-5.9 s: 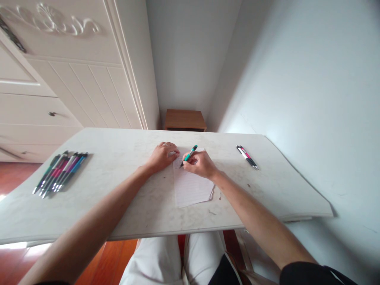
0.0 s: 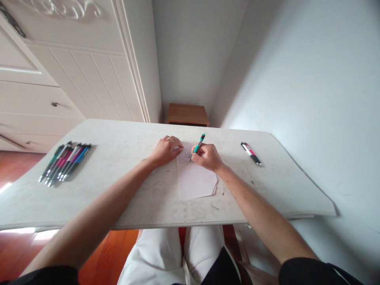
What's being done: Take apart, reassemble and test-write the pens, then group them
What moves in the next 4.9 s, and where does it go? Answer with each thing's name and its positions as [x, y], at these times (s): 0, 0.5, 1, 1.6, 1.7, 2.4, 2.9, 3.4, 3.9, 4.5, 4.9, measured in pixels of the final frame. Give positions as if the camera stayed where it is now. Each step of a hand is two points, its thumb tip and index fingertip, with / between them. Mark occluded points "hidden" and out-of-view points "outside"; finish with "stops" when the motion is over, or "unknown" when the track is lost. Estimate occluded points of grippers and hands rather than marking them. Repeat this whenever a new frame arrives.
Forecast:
green pen with black grip: [198, 147] [197, 148] [197, 148] [197, 148] [197, 147] [197, 148] [197, 148] [198, 147] [201, 144] [206, 136] [203, 140]
right hand: [193, 156]/[192, 155] [192, 156]/[192, 156] [193, 156]/[192, 156] [193, 156]/[192, 156] [193, 155]/[193, 156] [193, 156]/[192, 156] [193, 156]/[193, 156] [193, 156]/[193, 156] [196, 152]/[196, 153] [200, 141]/[202, 130] [200, 147]/[210, 122]

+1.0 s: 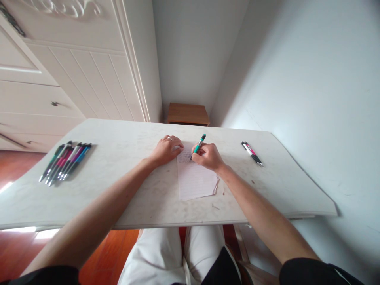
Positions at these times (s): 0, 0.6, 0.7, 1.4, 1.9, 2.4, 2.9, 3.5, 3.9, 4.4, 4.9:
green pen with black grip: [198, 147] [198, 148] [198, 147] [197, 148] [198, 148] [198, 147] [202, 144] [206, 136] [204, 139] [198, 150] [196, 164]
right hand: [193, 156]/[193, 156] [193, 156]/[193, 156] [194, 155]/[193, 155] [193, 155]/[192, 155] [194, 156]/[193, 155] [193, 155]/[193, 155] [197, 152]/[197, 152] [200, 140]/[203, 129] [201, 147]/[211, 122] [197, 159]/[196, 132] [199, 175]/[187, 145]

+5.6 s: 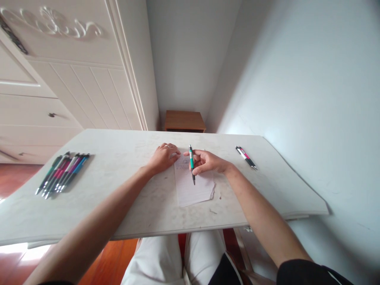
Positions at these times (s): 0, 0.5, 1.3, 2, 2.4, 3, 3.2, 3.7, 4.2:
green pen with black grip: [192, 165] [200, 151] [241, 156] [242, 160] stops
left hand: [179, 155]/[180, 155] [179, 155]/[180, 155] [178, 155]/[180, 154] [178, 156]/[180, 153] [176, 155]/[179, 151] [127, 160]/[131, 157] [76, 172]/[76, 166] [72, 176]/[71, 178] [76, 175]/[75, 182]
right hand: [194, 174]/[183, 154] [195, 157]/[192, 157] [239, 161]/[240, 163] [225, 158]/[224, 163] [198, 151]/[197, 158] [197, 152]/[198, 159] [196, 153]/[196, 157] stops

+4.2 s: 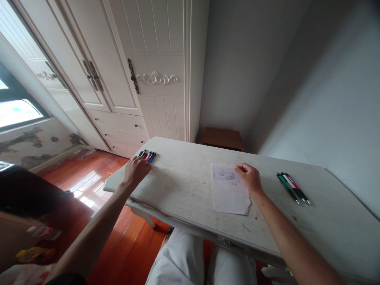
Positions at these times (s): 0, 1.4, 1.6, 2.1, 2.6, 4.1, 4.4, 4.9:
blue pen barrel: [152, 158] [192, 159] [219, 162] [225, 158] [213, 162] [221, 161] [220, 162] [223, 159]
black pen grip section with refill: hidden [184, 166] [209, 169] [230, 171] [229, 165] [236, 164] [234, 164] [237, 162]
left hand: [149, 164]/[147, 168] [188, 164]/[184, 167] [215, 166]/[210, 170] [232, 168]/[227, 162] [227, 165]/[219, 164] [216, 157]/[213, 164] [214, 154]/[211, 168] [220, 158]/[218, 157]
right hand: [235, 166]/[235, 170] [235, 166]/[233, 169] [233, 165]/[232, 169] [231, 163]/[227, 170] [236, 160]/[232, 171] [242, 159]/[243, 170] [241, 159]/[241, 170] [244, 158]/[243, 169]

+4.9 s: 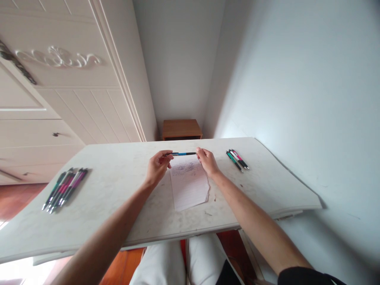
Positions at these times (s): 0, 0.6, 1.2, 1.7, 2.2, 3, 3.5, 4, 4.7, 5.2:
left hand: [173, 154]/[173, 153] [172, 153]/[173, 155] [174, 155]/[171, 152] [164, 150]/[170, 164] [171, 153]/[171, 163] [168, 153]/[168, 156] [169, 154]/[169, 156] [171, 154]/[171, 155] [172, 157]/[174, 156] [170, 157]/[173, 157]
right hand: [197, 148]/[199, 158] [197, 148]/[200, 158] [198, 148]/[200, 158] [196, 149]/[199, 159] [197, 148]/[200, 159] [205, 154]/[201, 153] [206, 155]/[201, 150] [198, 147]/[197, 150] [189, 156]/[190, 163] [188, 156]/[190, 164]

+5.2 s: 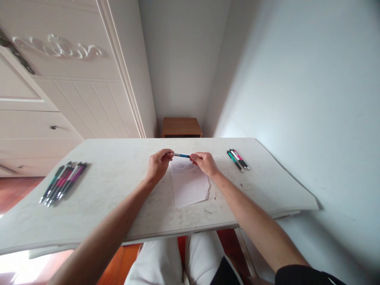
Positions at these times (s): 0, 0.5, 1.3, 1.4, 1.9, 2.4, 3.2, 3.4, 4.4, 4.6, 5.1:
blue pen barrel: [180, 155] [178, 153] [180, 154] [180, 154] [178, 156] [177, 158] [179, 156] [179, 155] [178, 157] [175, 156] [171, 154]
left hand: [171, 155]/[174, 154] [167, 149]/[169, 155] [174, 152]/[171, 147] [174, 154]/[174, 152] [171, 150]/[171, 152] [171, 151]/[168, 163] [172, 152]/[170, 164] [174, 153]/[172, 157] [172, 152]/[169, 163] [170, 150]/[166, 163] [166, 149]/[164, 158]
right hand: [189, 153]/[190, 162] [190, 153]/[190, 161] [191, 152]/[191, 160] [191, 153]/[191, 160] [190, 154]/[191, 161] [188, 155]/[189, 162] [191, 153]/[192, 160] [191, 153]/[192, 160] [191, 154]/[192, 160] [192, 154]/[192, 160] [196, 154]/[196, 153]

